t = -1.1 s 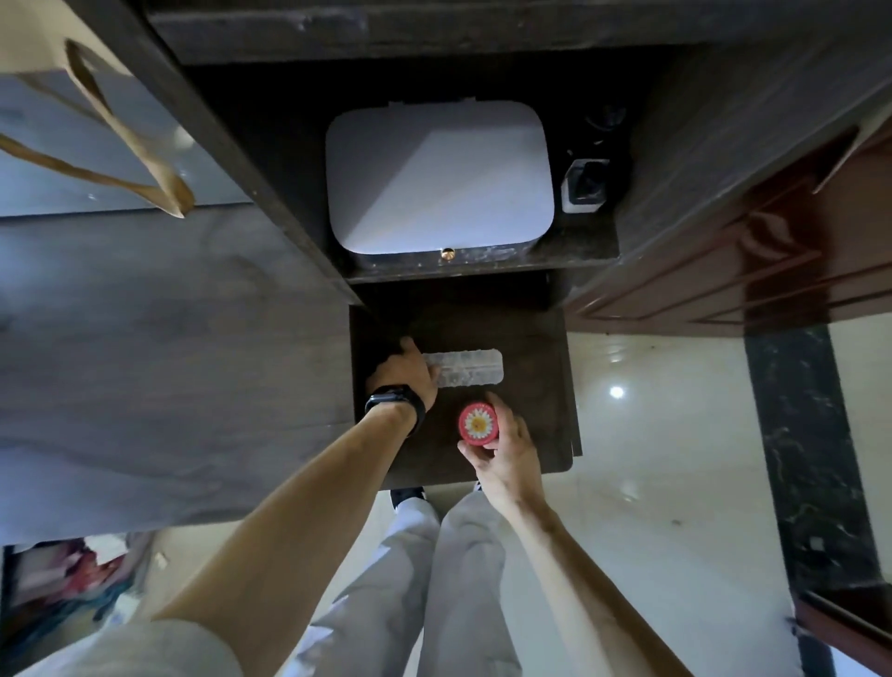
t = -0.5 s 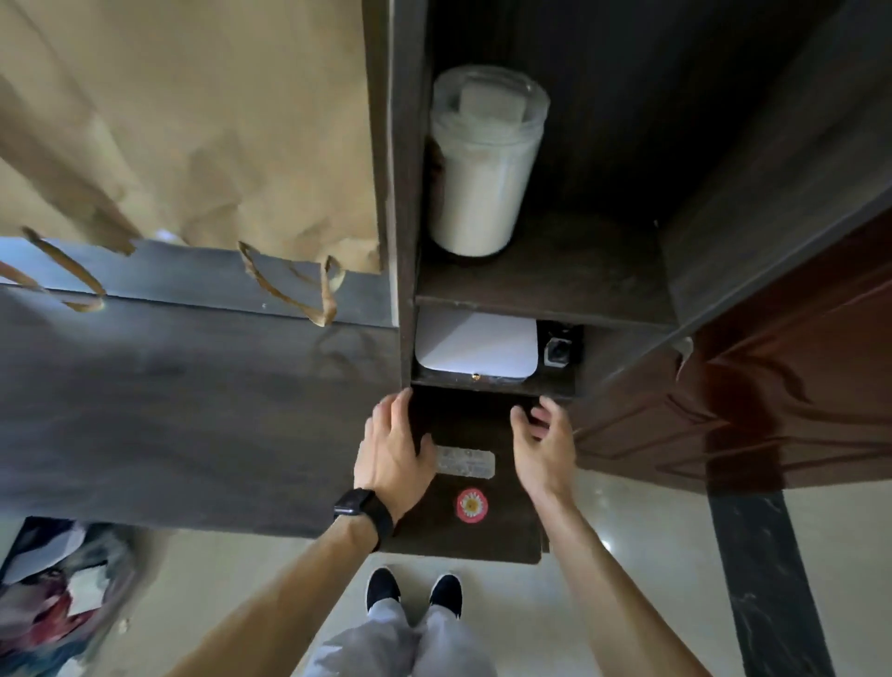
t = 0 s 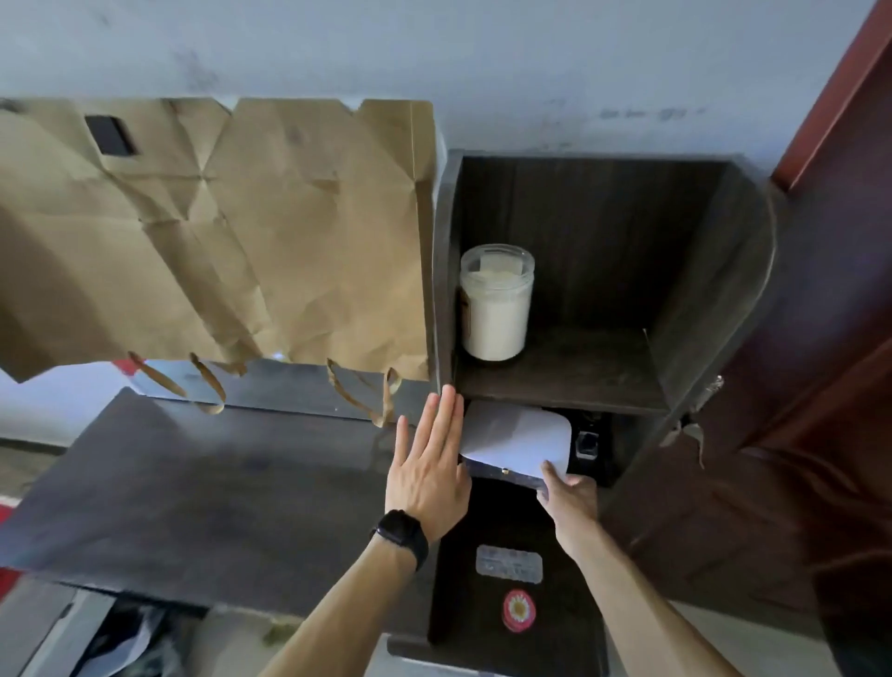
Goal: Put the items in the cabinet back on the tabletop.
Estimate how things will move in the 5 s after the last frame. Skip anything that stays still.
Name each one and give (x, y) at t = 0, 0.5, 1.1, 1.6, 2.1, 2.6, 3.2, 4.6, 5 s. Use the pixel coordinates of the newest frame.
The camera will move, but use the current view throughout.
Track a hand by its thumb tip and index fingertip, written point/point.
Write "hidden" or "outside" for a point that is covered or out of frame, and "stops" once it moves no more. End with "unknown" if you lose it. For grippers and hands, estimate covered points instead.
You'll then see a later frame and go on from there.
white jewelry box: (513, 442) (484, 566) (266, 489) (262, 433) stops
small square glass bottle with black cap: (588, 445) (588, 445) (588, 445) (588, 445) (588, 445) (588, 445) (588, 445) (624, 621) (463, 538)
dark round glass bottle: (591, 420) (591, 420) (591, 420) (591, 420) (591, 420) (591, 420) (591, 420) (589, 512) (401, 531)
left hand: (459, 473)/(452, 398) (448, 574)/(438, 545) (230, 506)/(227, 491) (218, 435)/(220, 428) (224, 445)/(227, 435) (267, 491)/(265, 485) (497, 525)/(500, 463) (591, 537)/(577, 484) (412, 550)/(397, 518)
right hand: (540, 462)/(548, 488) (522, 611)/(541, 577) (338, 522)/(363, 488) (321, 513)/(337, 474) (323, 520)/(338, 474) (347, 515)/(355, 493) (567, 474)/(591, 441) (613, 621)/(618, 598) (449, 543)/(454, 522)

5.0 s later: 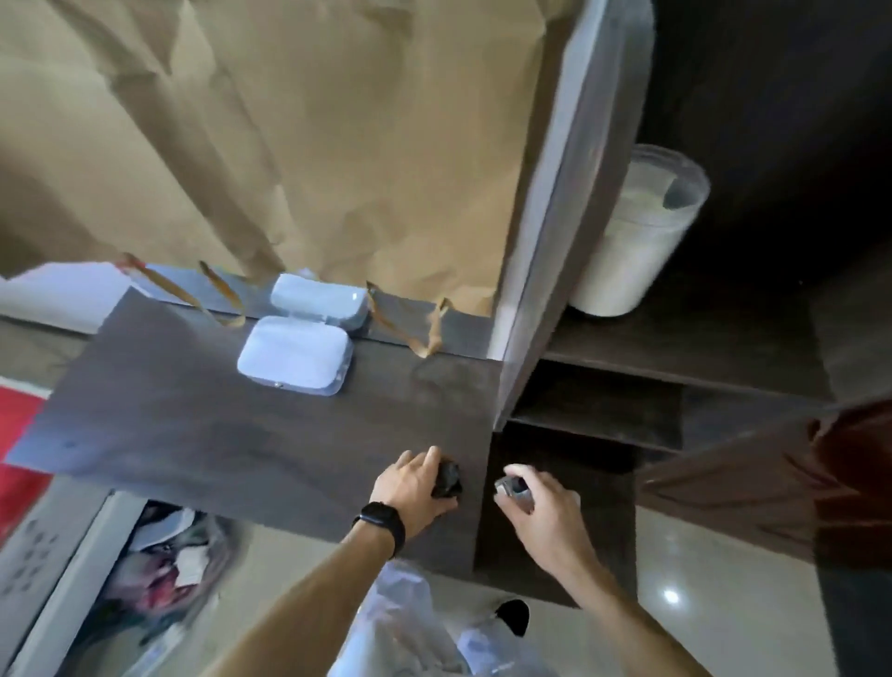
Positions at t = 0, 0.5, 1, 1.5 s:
small square glass bottle with black cap: (511, 489) (438, 449) (435, 445) (463, 366)
dark round glass bottle: (446, 479) (371, 428) (372, 424) (419, 357)
left hand: (457, 499)/(440, 462) (378, 459)/(380, 412) (359, 501)/(373, 444) (413, 417)/(426, 366)
right hand: (500, 498)/(504, 475) (414, 455)/(438, 432) (399, 494)/(434, 450) (442, 416)/(459, 369)

